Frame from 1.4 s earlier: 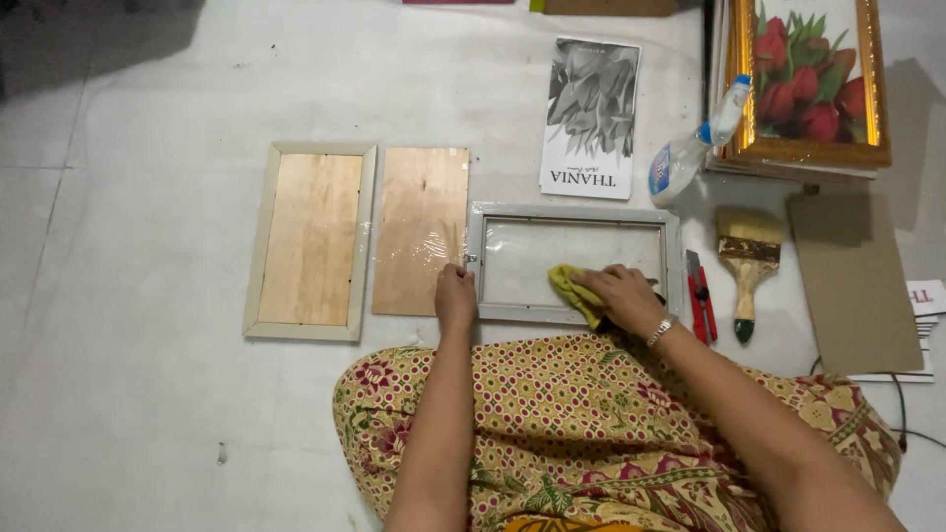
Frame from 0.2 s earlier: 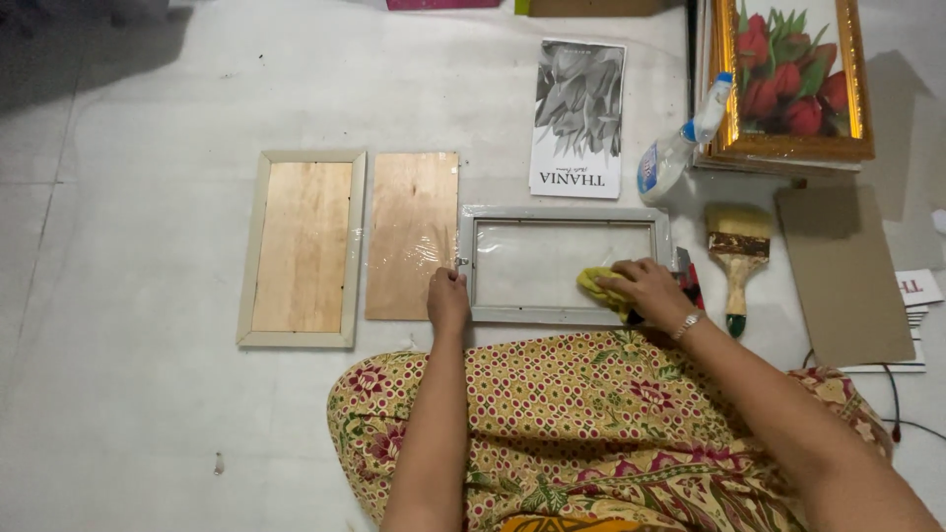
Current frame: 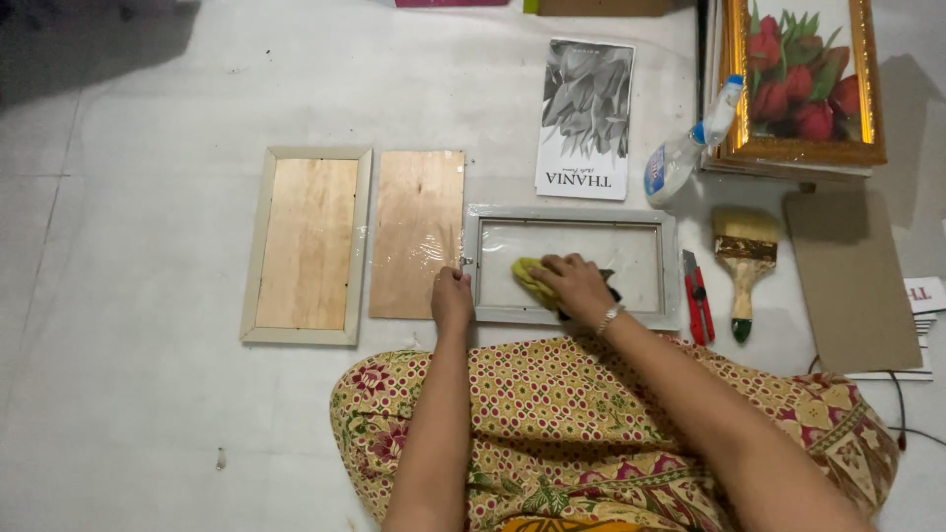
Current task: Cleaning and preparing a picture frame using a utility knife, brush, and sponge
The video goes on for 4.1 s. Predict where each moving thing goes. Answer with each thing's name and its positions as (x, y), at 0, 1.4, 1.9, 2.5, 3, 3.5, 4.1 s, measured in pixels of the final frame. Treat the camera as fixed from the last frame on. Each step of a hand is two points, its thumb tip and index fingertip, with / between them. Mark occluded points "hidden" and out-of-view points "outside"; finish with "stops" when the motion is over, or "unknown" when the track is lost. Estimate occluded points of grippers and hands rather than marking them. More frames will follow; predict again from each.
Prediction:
yellow and black cleaning cloth: (547, 285) (593, 273) (504, 263) (522, 295) (537, 272) (566, 244) (604, 263)
right hand: (539, 293)/(528, 270) (597, 248)/(604, 238) (491, 247)/(489, 227) (510, 305)/(493, 302) (526, 276)/(505, 264) (564, 245)/(542, 230) (599, 265)/(575, 254)

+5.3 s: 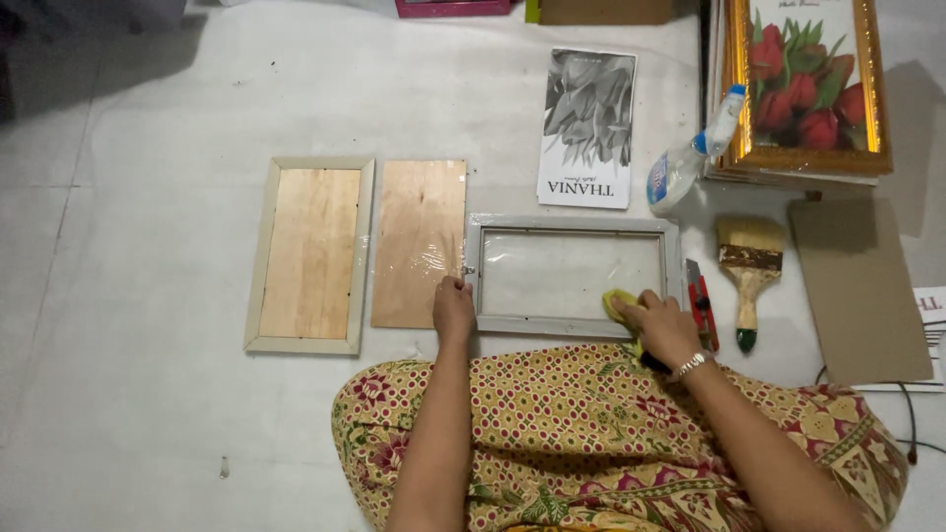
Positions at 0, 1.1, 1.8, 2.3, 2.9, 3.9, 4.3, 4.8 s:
yellow and black cleaning cloth: (633, 318) (640, 290) (646, 329) (629, 310) (532, 305) (536, 306) (581, 299) (573, 290)
right hand: (643, 326)/(619, 312) (643, 271)/(654, 252) (645, 305)/(656, 290) (627, 307)/(612, 301) (515, 306)/(514, 306) (520, 305)/(517, 301) (565, 297)/(558, 287) (567, 288)/(564, 268)

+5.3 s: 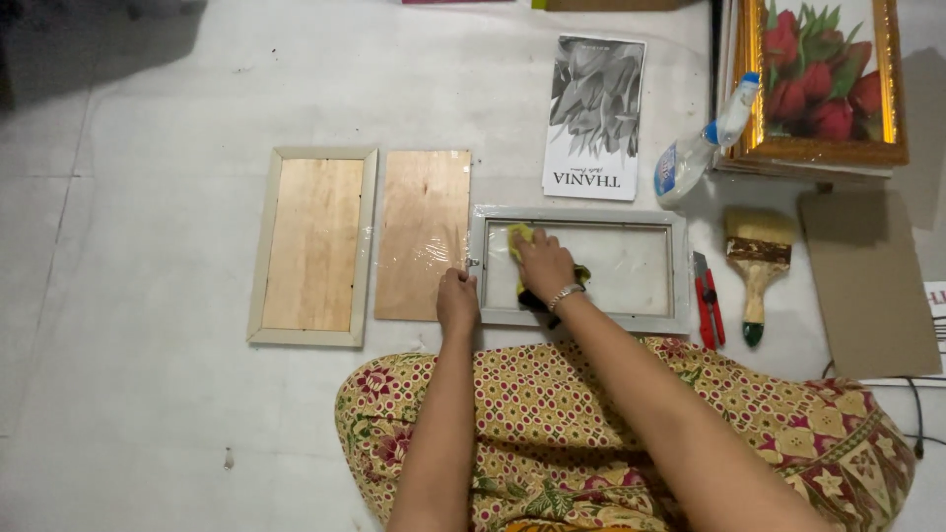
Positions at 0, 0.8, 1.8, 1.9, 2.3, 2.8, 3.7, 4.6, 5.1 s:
yellow and black cleaning cloth: (535, 266) (565, 269) (507, 246) (506, 255) (505, 283) (507, 241) (552, 242) (586, 254) (604, 277)
left hand: (473, 278)/(467, 281) (476, 278)/(470, 281) (530, 246)/(526, 229) (530, 258)/(530, 244) (509, 304)/(527, 286) (520, 251)/(532, 239) (565, 267)/(571, 248) (609, 270)/(617, 253) (615, 296)/(630, 285)
right hand: (520, 260)/(517, 237) (559, 255)/(567, 234) (676, 298)/(683, 272) (678, 301)/(685, 276) (663, 301)/(678, 274) (670, 310)/(676, 276) (678, 303)/(676, 282) (672, 306)/(680, 279) (672, 308)/(681, 280)

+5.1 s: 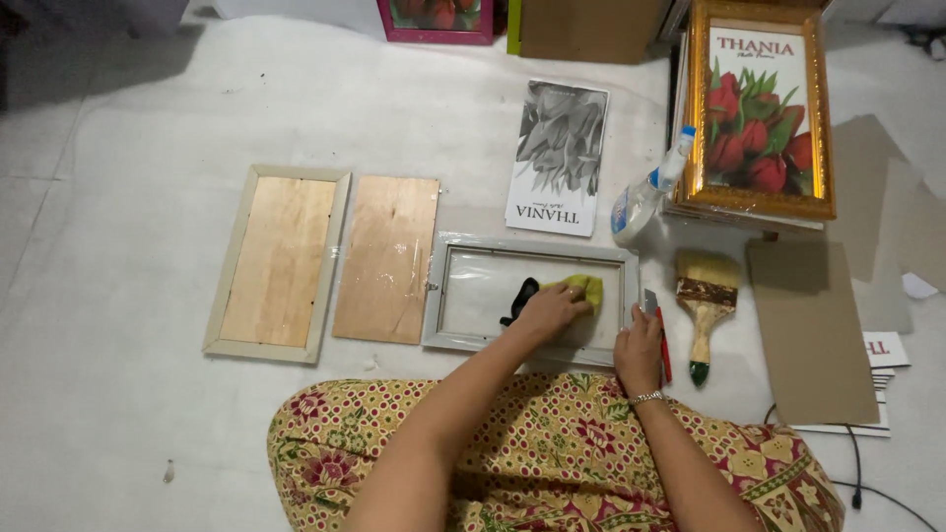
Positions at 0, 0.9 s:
yellow and black cleaning cloth: (562, 299) (587, 284)
left hand: (571, 317)/(586, 307) (605, 301)/(612, 285)

